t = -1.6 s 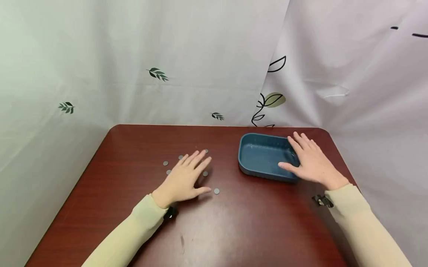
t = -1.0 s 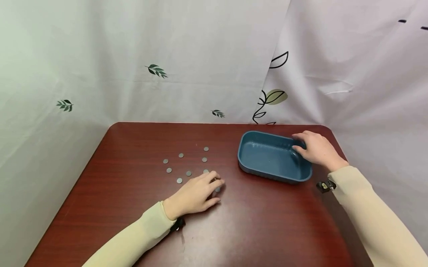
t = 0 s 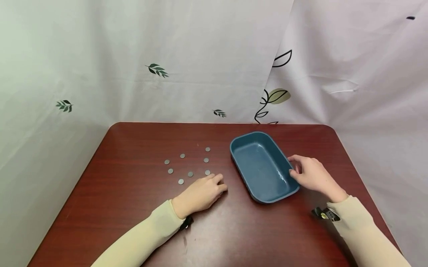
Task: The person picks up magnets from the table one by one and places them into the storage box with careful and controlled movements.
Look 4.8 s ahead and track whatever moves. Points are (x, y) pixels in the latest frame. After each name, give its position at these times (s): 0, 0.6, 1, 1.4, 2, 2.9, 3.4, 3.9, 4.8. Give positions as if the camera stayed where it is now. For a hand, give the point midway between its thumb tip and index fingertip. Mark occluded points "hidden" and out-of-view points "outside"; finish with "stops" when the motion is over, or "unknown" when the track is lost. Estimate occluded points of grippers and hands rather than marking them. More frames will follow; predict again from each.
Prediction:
blue plastic storage box: (263, 167) (256, 171) (250, 172) (251, 172) (247, 175) (247, 179) stops
left hand: (220, 194) (213, 191) (207, 193) (203, 196) (205, 184) (233, 161) (248, 162) (252, 161) (256, 164)
right hand: (288, 167) (278, 180) (268, 177) (263, 157) (262, 161) stops

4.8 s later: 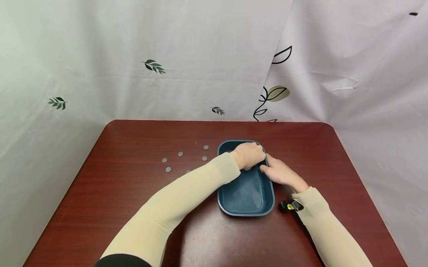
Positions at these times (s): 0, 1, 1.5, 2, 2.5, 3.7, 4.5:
left hand: (255, 162) (255, 163) (253, 164) (254, 164) (247, 159) (210, 149) (207, 147)

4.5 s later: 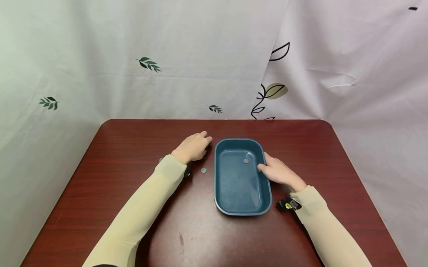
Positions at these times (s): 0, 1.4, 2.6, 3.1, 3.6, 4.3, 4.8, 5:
left hand: (205, 146) (205, 146) (209, 143) (222, 146) (233, 156) stops

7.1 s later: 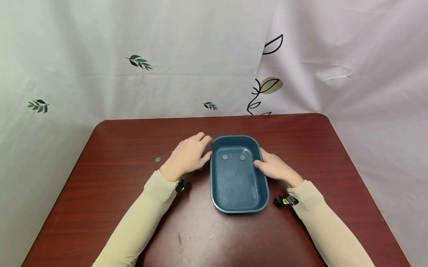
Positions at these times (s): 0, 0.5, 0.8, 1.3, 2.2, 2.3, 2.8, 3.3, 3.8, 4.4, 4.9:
left hand: (207, 148) (201, 153) (199, 155) (197, 153) (199, 154) (199, 154) (201, 151) (209, 153) (221, 163) (226, 171) (225, 176)

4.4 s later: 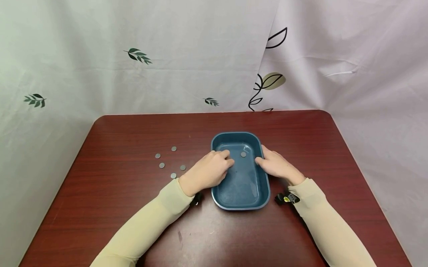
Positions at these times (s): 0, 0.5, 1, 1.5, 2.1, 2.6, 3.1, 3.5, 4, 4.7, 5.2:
left hand: (226, 168) (226, 173) (224, 178) (226, 178) (226, 178) (228, 175) (227, 174) (220, 165) (202, 158) (185, 148) (177, 147)

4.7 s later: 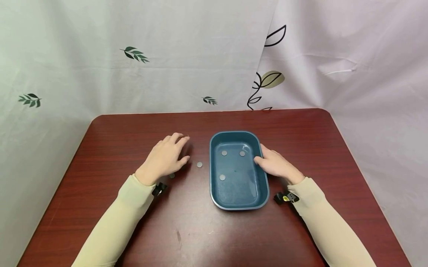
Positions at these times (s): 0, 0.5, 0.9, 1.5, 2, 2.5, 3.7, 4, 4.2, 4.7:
left hand: (184, 147) (175, 147) (172, 148) (170, 148) (168, 149) (168, 148) (186, 151) (197, 154) (206, 156) (221, 164)

